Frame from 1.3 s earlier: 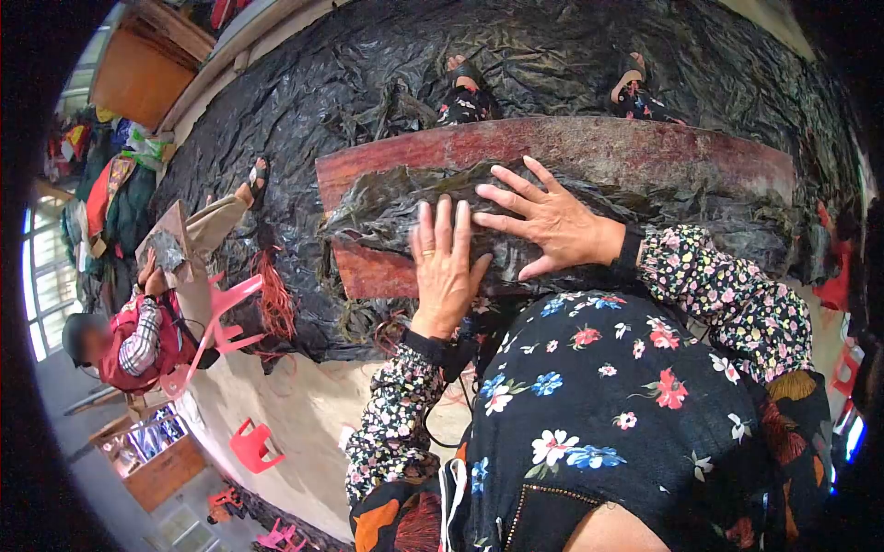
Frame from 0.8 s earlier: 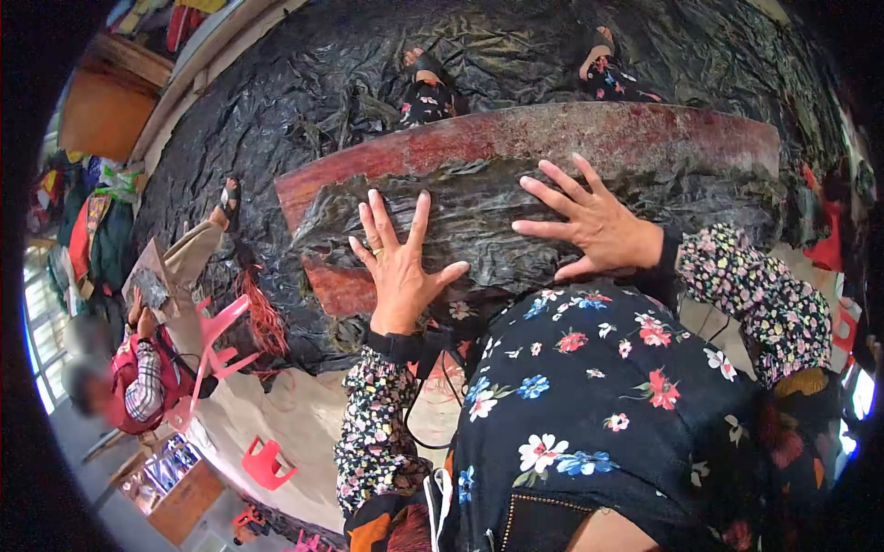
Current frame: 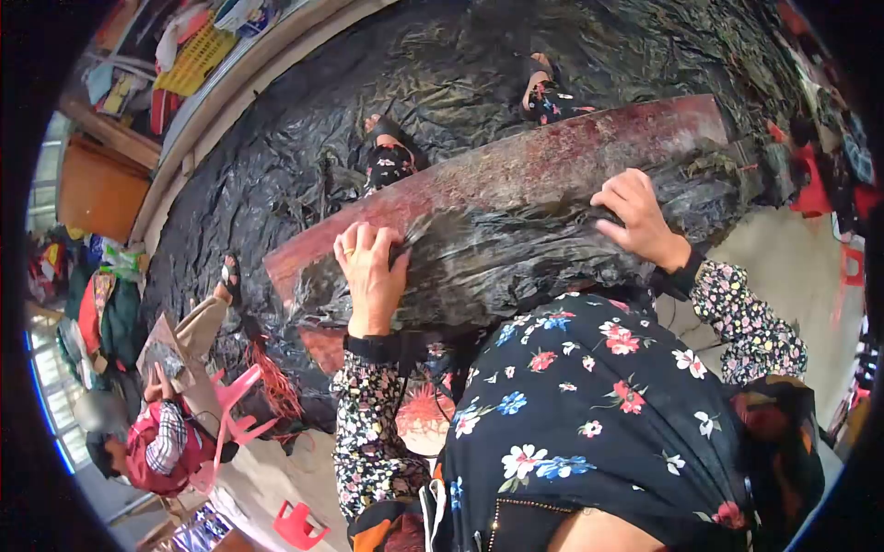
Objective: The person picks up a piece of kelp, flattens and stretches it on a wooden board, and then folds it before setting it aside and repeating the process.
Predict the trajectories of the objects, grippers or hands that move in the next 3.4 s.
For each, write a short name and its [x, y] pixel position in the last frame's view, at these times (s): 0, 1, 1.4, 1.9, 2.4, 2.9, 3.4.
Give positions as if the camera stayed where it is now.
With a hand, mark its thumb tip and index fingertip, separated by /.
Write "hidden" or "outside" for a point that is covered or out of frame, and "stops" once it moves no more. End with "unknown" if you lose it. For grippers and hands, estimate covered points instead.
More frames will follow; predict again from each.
long dark green kelp sheet: [504, 255] [478, 218] [470, 225] [499, 212] [555, 193] [607, 186] [609, 186]
left hand: [406, 253]/[396, 240] [457, 272]/[461, 262] [458, 283]/[462, 276] [469, 287]/[466, 276] [533, 186]/[535, 171] [598, 189]/[603, 172] [586, 160]/[577, 162]
right hand: [603, 225]/[602, 205] [535, 173]/[532, 155] [477, 178]/[488, 169] [562, 162]/[574, 161] [585, 236]/[580, 214] [602, 246]/[594, 229] [589, 252]/[590, 244]

